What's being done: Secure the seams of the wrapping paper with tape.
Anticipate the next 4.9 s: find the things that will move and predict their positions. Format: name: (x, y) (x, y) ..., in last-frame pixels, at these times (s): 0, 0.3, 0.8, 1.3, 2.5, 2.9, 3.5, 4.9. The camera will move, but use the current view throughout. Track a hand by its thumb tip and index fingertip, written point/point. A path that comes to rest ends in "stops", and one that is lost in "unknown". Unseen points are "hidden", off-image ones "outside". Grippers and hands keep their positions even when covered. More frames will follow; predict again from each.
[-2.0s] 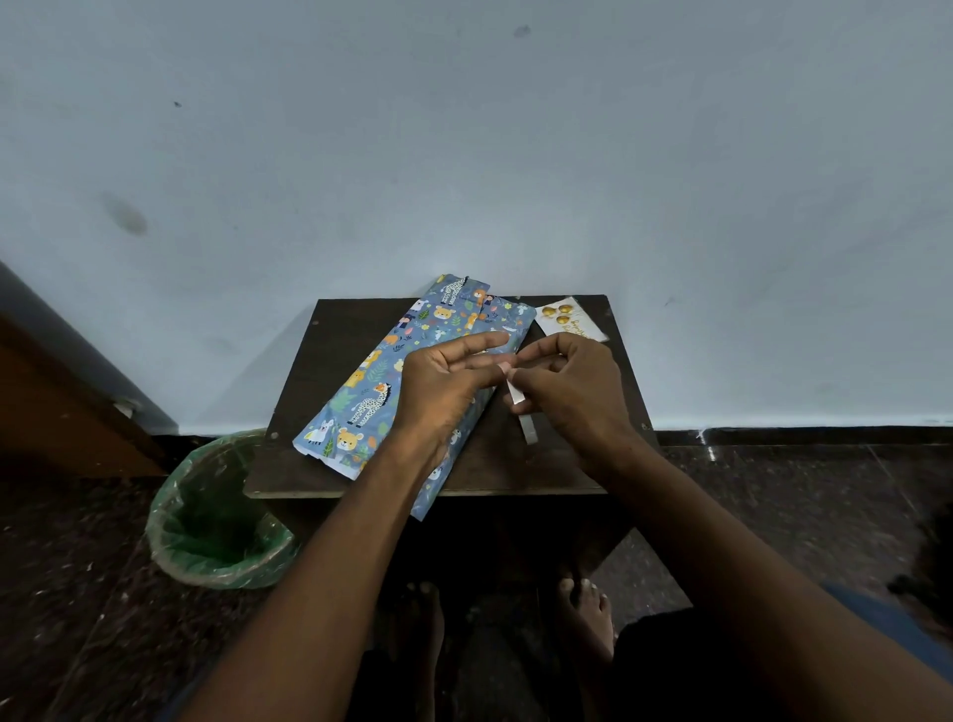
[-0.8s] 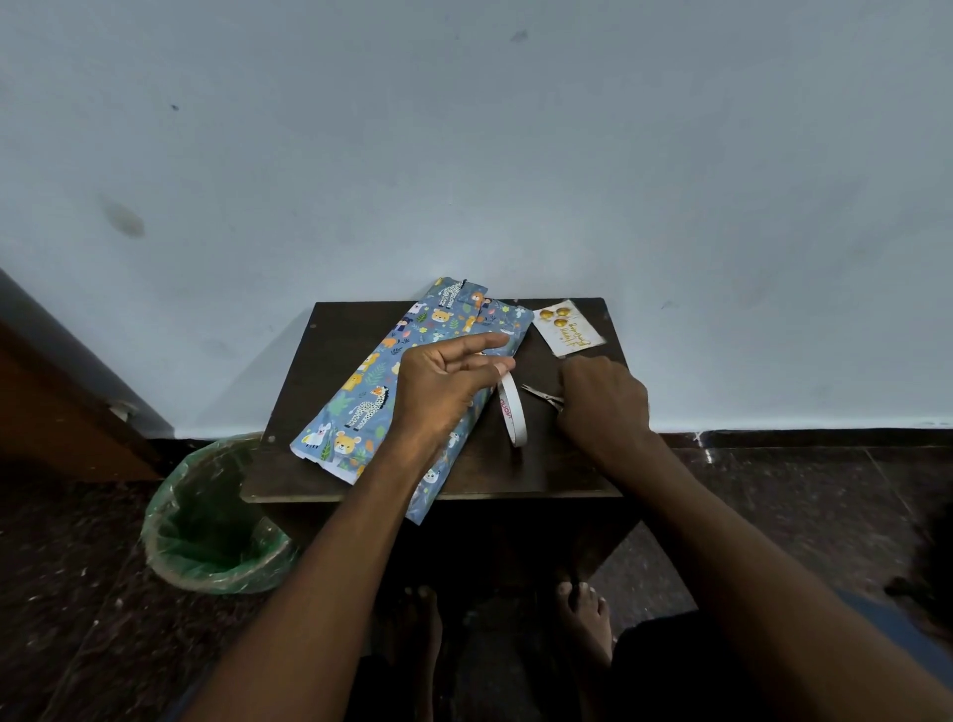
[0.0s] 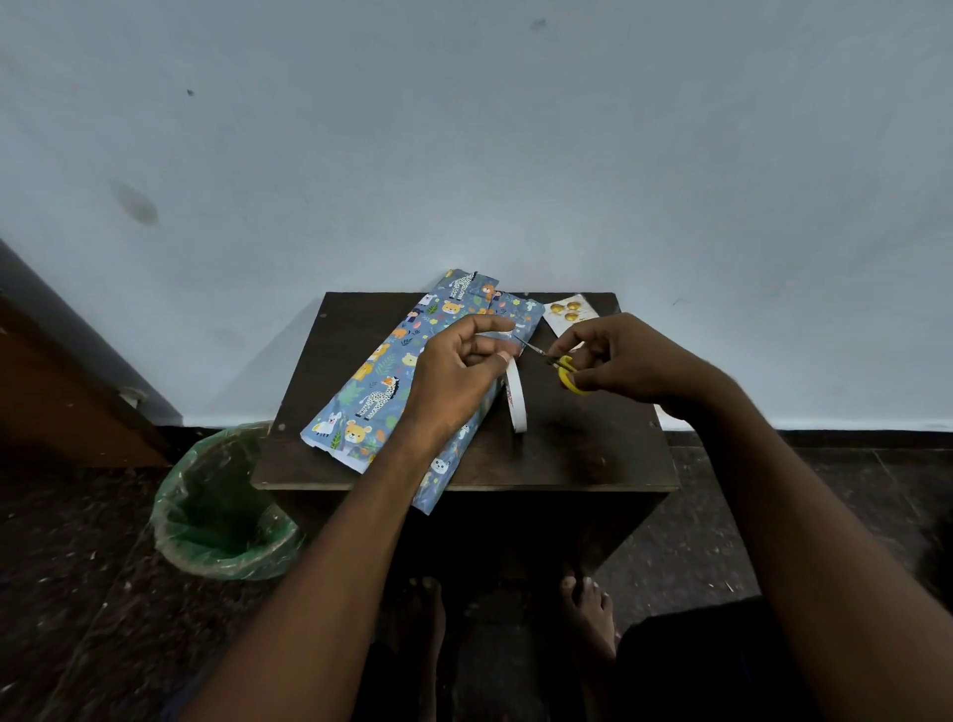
roll of clear tape: (515, 395) (521, 397) (522, 398) (522, 398) (521, 391) (543, 405) (551, 411) (551, 411)
yellow-handled scissors: (560, 365) (558, 366) (555, 360) (559, 353) hidden hidden (576, 389) (576, 389)
left hand: (500, 357)/(508, 328) (509, 360)/(516, 329) (516, 359)/(522, 329) (514, 357)/(511, 311) (513, 348)/(474, 315) (456, 376)/(459, 345) (389, 396)/(420, 378) (414, 397)/(402, 411)
right hand: (575, 384)/(555, 366) (567, 385)/(551, 360) (564, 375)/(545, 353) (571, 364)/(551, 346) (537, 359)/(526, 359) (536, 370)/(515, 371) (430, 393)/(430, 391) (442, 414)/(463, 417)

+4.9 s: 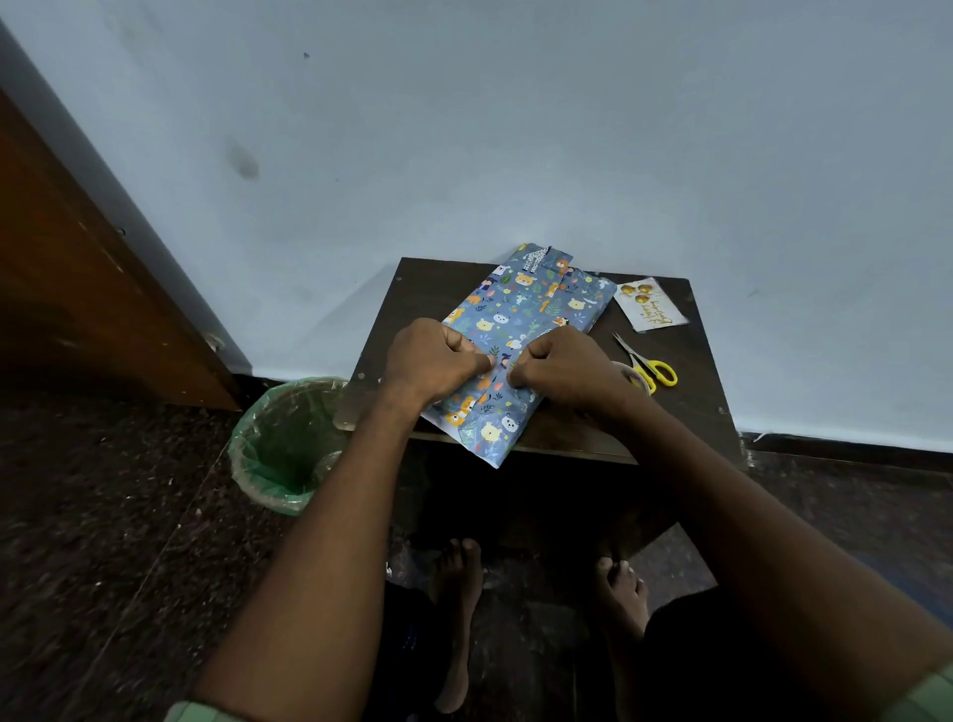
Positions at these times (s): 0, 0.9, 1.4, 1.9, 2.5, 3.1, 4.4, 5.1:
roll of clear tape: (625, 383) (625, 383) (625, 383) (625, 383) (625, 383) (625, 383) (621, 387) (599, 344)
left hand: (488, 359)/(476, 372) (474, 358)/(476, 367) (491, 360)/(487, 372) (490, 370)/(484, 383) (486, 371)/(470, 385) (460, 355)/(446, 345) (558, 341)/(572, 337) (577, 322)/(574, 329)
right hand: (514, 377)/(532, 383) (526, 372)/(488, 361) (526, 376)/(502, 374) (533, 372)/(496, 370) (508, 376)/(503, 377) (520, 379)/(495, 380) (621, 359)/(621, 361) (625, 323)/(622, 321)

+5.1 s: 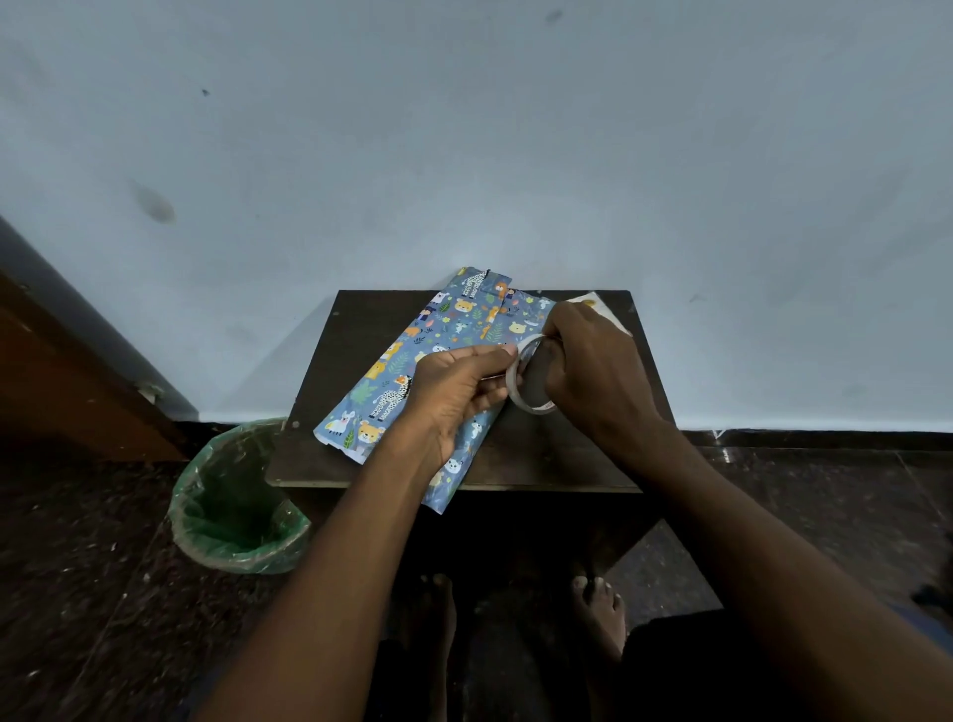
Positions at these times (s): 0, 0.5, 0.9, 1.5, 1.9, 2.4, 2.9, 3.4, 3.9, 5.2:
roll of clear tape: (533, 374) (532, 379) (529, 388) (521, 383) (523, 380) (536, 382) (532, 387) (543, 392) (542, 396) (539, 406)
left hand: (511, 351)/(512, 357) (516, 359)/(514, 356) (502, 338)/(507, 345) (495, 337)/(504, 334) (496, 341)/(508, 339) (508, 340)/(506, 337) (499, 330)/(502, 333) (528, 357)/(519, 327) (527, 358)/(517, 334) (530, 362)/(527, 339)
right hand: (560, 348)/(556, 346) (548, 352)/(536, 347) (530, 361)/(522, 360) (526, 353)/(504, 346) (523, 352)/(506, 341) (520, 361)/(507, 349) (531, 358)/(516, 356) (551, 360)/(529, 362) (545, 359)/(530, 359) (549, 370)/(528, 370)

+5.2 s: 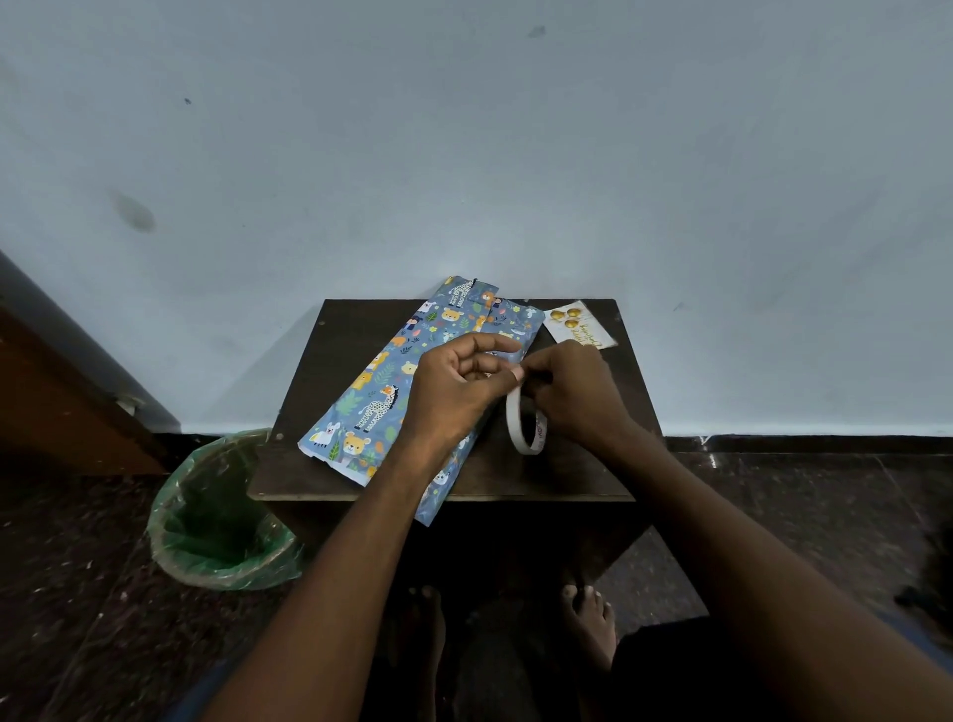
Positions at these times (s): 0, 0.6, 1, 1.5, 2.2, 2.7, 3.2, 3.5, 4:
roll of clear tape: (526, 417) (526, 408) (518, 399) (520, 382) (517, 381) (574, 400) (583, 396) stops
left hand: (517, 372)/(514, 350) (517, 363)/(512, 349) (511, 364)/(507, 358) (506, 359)/(501, 361) (480, 357)/(489, 369) (412, 367)/(413, 350) (417, 364)/(391, 363) (393, 362)/(380, 374) (375, 345)/(382, 377)
right hand: (536, 380)/(515, 380) (527, 368)/(522, 306) (521, 367)/(552, 267) (531, 363)/(548, 271) (542, 357)/(529, 332) (579, 370)/(564, 344) (468, 397)/(498, 370) (467, 390)/(479, 389) (481, 365)/(503, 350)

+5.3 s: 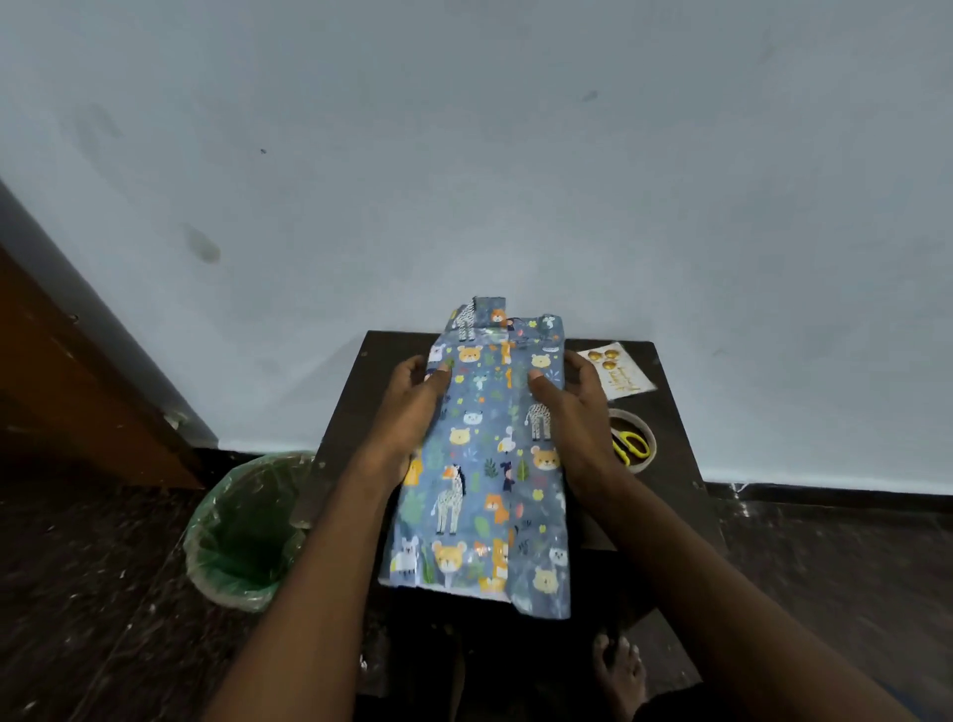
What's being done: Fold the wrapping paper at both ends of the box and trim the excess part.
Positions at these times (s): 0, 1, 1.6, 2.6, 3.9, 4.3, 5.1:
box wrapped in blue animal-print paper: (487, 439) (484, 463) (532, 495) (557, 546) (564, 513) (563, 496) (558, 502)
left hand: (447, 366)/(440, 360) (435, 412)/(421, 420) (433, 411)/(420, 406) (437, 424)/(444, 387) (447, 441)/(469, 405) (452, 440)/(475, 413) (465, 424)/(491, 408)
right hand: (531, 374)/(545, 353) (535, 481)/(545, 461) (625, 397)/(573, 404) (591, 428)/(575, 402) (552, 437)/(541, 427) (558, 441)/(543, 421) (568, 427)/(544, 407)

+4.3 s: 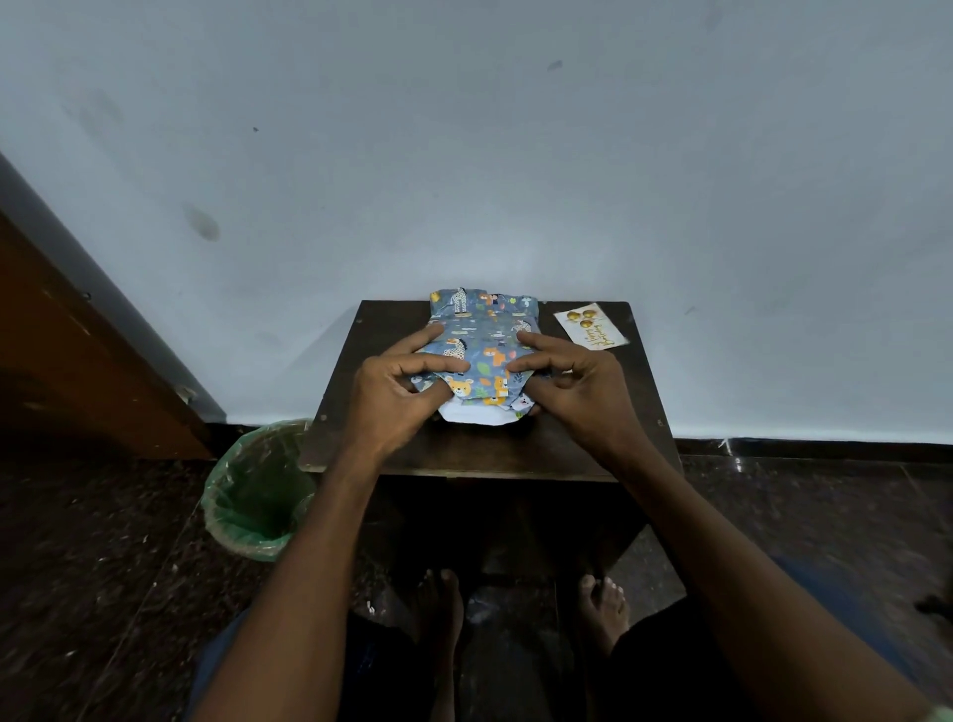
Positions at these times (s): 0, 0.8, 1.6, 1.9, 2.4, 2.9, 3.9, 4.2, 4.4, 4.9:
left hand: (438, 385)/(457, 359) (449, 369)/(471, 354) (477, 365)/(477, 357) (478, 363)/(477, 353) (467, 425)/(481, 416) (467, 440)/(479, 426) (460, 402)/(474, 380) (429, 438)/(466, 400) (438, 431)/(466, 409) (476, 427)/(479, 413)
right hand: (531, 382)/(517, 364) (539, 368)/(517, 350) (521, 362)/(515, 354) (514, 371)/(514, 360) (524, 424)/(516, 418) (531, 430)/(519, 419) (550, 400)/(539, 390) (536, 435)/(525, 391) (539, 427)/(519, 413) (523, 427)/(520, 410)

